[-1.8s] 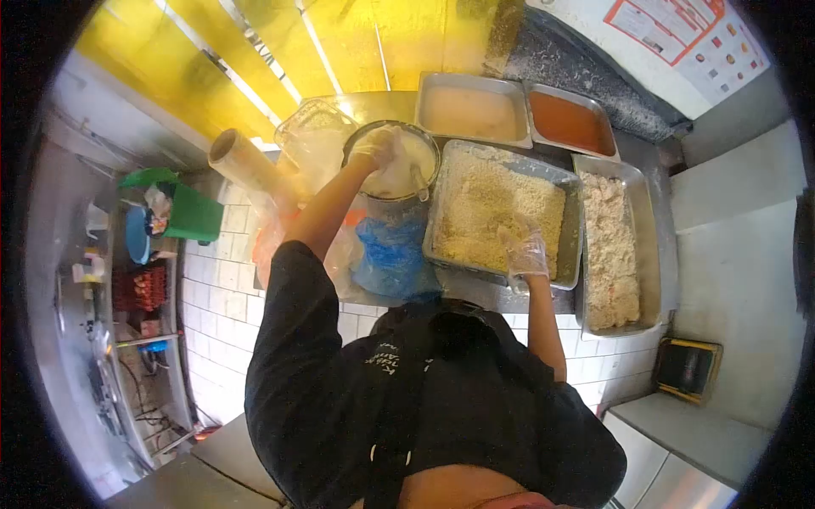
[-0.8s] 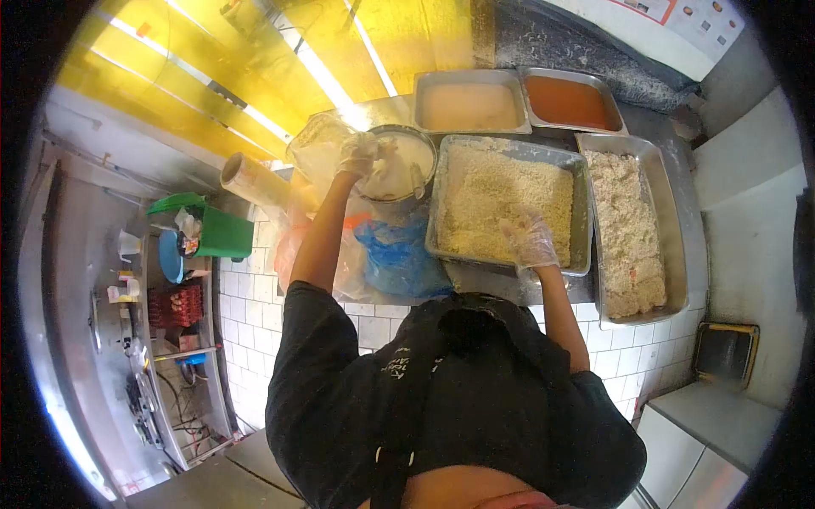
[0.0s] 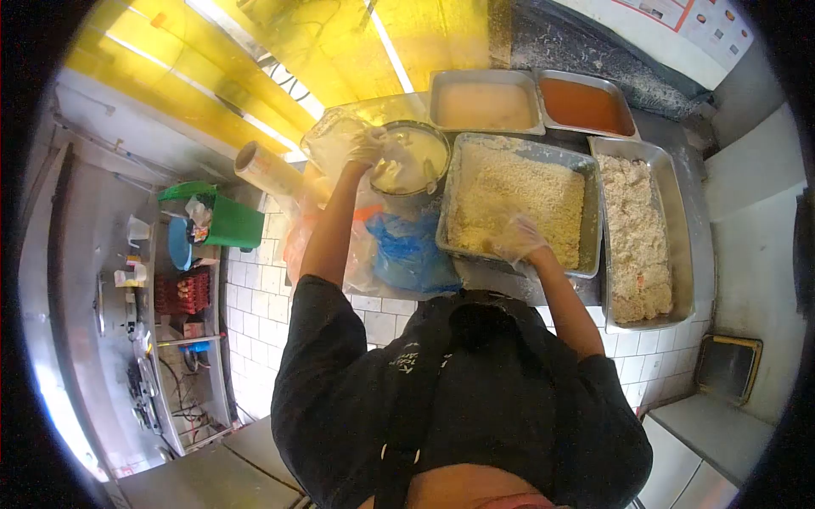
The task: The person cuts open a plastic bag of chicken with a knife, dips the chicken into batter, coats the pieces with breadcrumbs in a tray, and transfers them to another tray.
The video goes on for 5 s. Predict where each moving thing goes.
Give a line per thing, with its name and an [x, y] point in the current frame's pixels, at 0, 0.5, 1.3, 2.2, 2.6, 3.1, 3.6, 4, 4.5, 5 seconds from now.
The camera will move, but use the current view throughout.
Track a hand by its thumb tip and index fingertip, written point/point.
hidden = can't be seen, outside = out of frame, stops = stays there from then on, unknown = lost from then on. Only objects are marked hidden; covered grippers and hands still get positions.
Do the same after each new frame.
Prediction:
chicken piece: [386, 149] [390, 140] [500, 204] [508, 210] [511, 212] [521, 211] [516, 210] [513, 208] [509, 207] [527, 211]
left hand: [391, 138]/[385, 132] [398, 123]/[393, 121] [477, 214]/[474, 214] [477, 213]/[473, 208] [475, 213]/[472, 212] [474, 210]/[473, 210] [472, 213]/[470, 209] [473, 211]/[470, 207] [469, 212]/[466, 215] [471, 214]/[469, 216]
right hand: [489, 231]/[491, 214] [511, 246]/[514, 228] [530, 241]/[535, 233] [483, 201]/[490, 199] [503, 216]/[506, 206] [525, 227]/[531, 203] [522, 246]/[527, 245] [487, 185]/[495, 183] [505, 208]/[506, 204] [528, 225]/[537, 212]

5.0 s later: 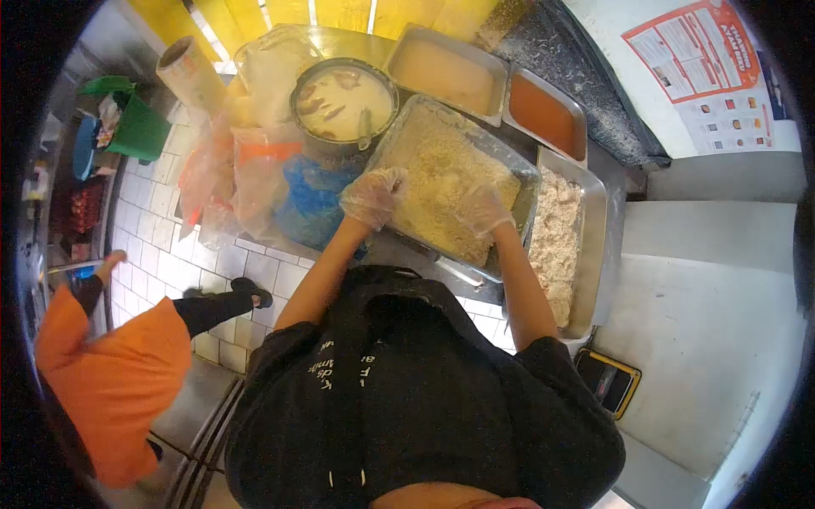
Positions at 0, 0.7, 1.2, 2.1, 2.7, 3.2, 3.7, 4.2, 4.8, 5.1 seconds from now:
chicken piece: [458, 197] hidden hidden [472, 205] [520, 220] [544, 284] hidden hidden hidden hidden
left hand: [402, 184]/[399, 185] [401, 181]/[396, 181] [396, 186]/[392, 183] [398, 182]/[397, 179] [403, 184]/[400, 175] [404, 186]/[399, 177] [396, 184]/[397, 179] [348, 103]/[330, 106] [337, 105]/[330, 99] [331, 86]/[330, 72]
right hand: [454, 211]/[468, 200] [427, 207]/[430, 200] [419, 183]/[428, 185] [478, 211]/[477, 207] [530, 220]/[534, 215] [546, 270]/[551, 267] [551, 250]/[553, 257] [475, 236]/[482, 242] [483, 233]/[485, 240] [483, 234]/[486, 239]

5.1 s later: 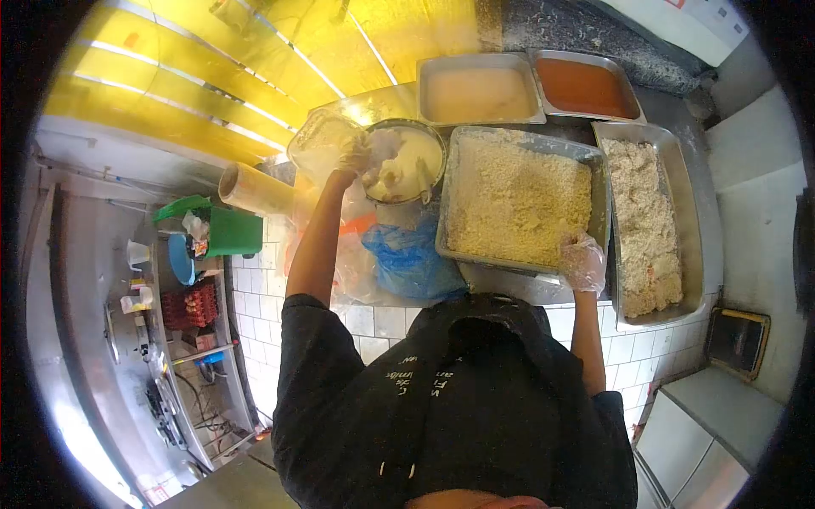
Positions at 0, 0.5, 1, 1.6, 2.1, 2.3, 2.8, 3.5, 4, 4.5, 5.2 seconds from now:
chicken piece: hidden [385, 165] [385, 166] [380, 173] [380, 171] [381, 169] [396, 169] [384, 155] [491, 177] [510, 196] hidden
left hand: [379, 152]/[372, 139] [384, 157]/[376, 152] [391, 163]/[381, 157] [378, 165]/[374, 163] [386, 164]/[370, 162] [387, 159]/[373, 159] [408, 156]/[393, 152] [392, 148]/[378, 155] [492, 189]/[487, 181] [483, 228]/[479, 224] [478, 228]/[473, 222]
right hand: [566, 238]/[572, 242] [566, 238]/[573, 242] [565, 237]/[573, 243] [567, 234]/[572, 241] [565, 236]/[572, 244] [566, 236]/[572, 244] [564, 236]/[576, 242] [566, 237]/[571, 242] [569, 220]/[579, 209] [536, 215]/[555, 211] [518, 190]/[522, 190]

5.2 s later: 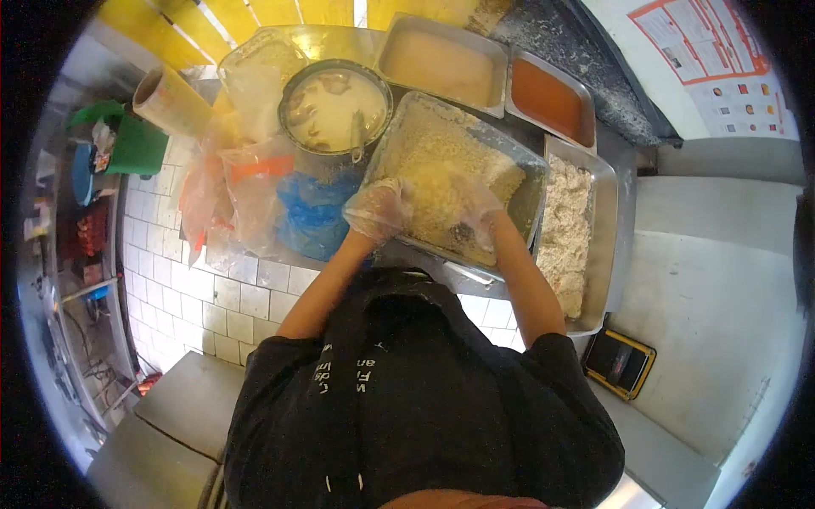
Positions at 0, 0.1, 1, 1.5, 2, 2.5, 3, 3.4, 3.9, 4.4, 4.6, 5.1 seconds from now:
chicken piece: hidden hidden hidden [467, 187] [445, 206] hidden hidden hidden [460, 195] [467, 201] [466, 206] [462, 219]
left hand: [404, 202]/[400, 194] [405, 206]/[398, 197] [411, 216]/[407, 205] [414, 217]/[410, 209] [409, 206]/[396, 209] [408, 208]/[396, 210] [409, 203]/[396, 210] [410, 208]/[398, 210] [408, 208]/[398, 207] [409, 212]/[400, 210] [409, 210]/[401, 209] [410, 205]/[398, 210]
right hand: [455, 174]/[456, 174] [439, 163]/[444, 154] [444, 189]/[446, 175] [452, 212]/[463, 201] [454, 220]/[457, 213] [430, 142]/[437, 151] [430, 193]/[433, 178] [434, 185]/[432, 163] [452, 196]/[470, 178] [469, 233]/[482, 224] [457, 243]/[468, 241] [468, 216]/[473, 213]

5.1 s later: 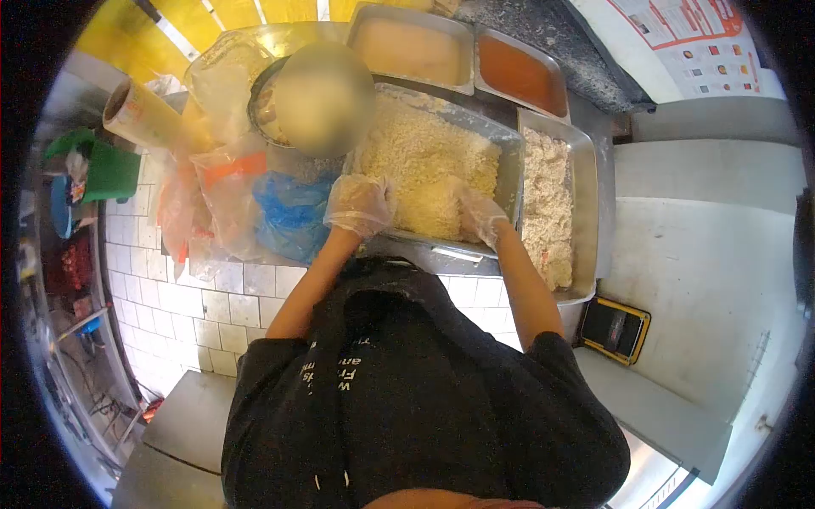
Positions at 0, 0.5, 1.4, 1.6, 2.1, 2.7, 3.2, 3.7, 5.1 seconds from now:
chicken piece: [443, 199] [453, 177] [571, 218] hidden hidden hidden hidden hidden hidden
chicken piece: hidden hidden hidden hidden hidden hidden [289, 86] [298, 83] [423, 174]
left hand: [390, 188]/[378, 195] [398, 192]/[389, 194] [395, 193]/[389, 190] [396, 194]/[388, 191] [319, 93]/[306, 100] [288, 105]/[275, 105] [292, 92]/[301, 88] [303, 89]/[295, 89] [397, 201]/[397, 197]
right hand: [449, 194]/[454, 192] [445, 179]/[448, 174] [574, 194]/[576, 187] [557, 176]/[564, 174] [485, 189]/[502, 176] unknown

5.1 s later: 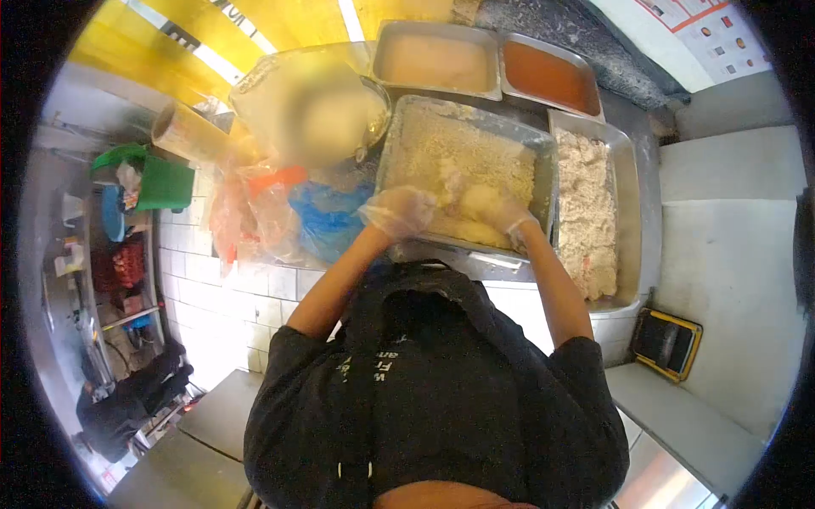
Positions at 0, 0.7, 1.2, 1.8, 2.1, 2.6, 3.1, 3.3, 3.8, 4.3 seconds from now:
chicken piece: [452, 179] hidden hidden [444, 175] [457, 188] [467, 209] hidden hidden hidden [489, 192]
left hand: [427, 206]/[428, 203] [417, 202]/[412, 203] [418, 198]/[408, 204] [417, 202]/[412, 208] [417, 206]/[414, 208] [418, 201]/[414, 205] stops
right hand: [476, 215]/[480, 195] [427, 161]/[440, 157] [430, 171]/[437, 159] [433, 184]/[452, 156] [455, 208]/[460, 194] [467, 222]/[465, 210] [456, 179]/[458, 175] [431, 154]/[438, 147] [441, 190]/[447, 172] [480, 195]/[497, 193]

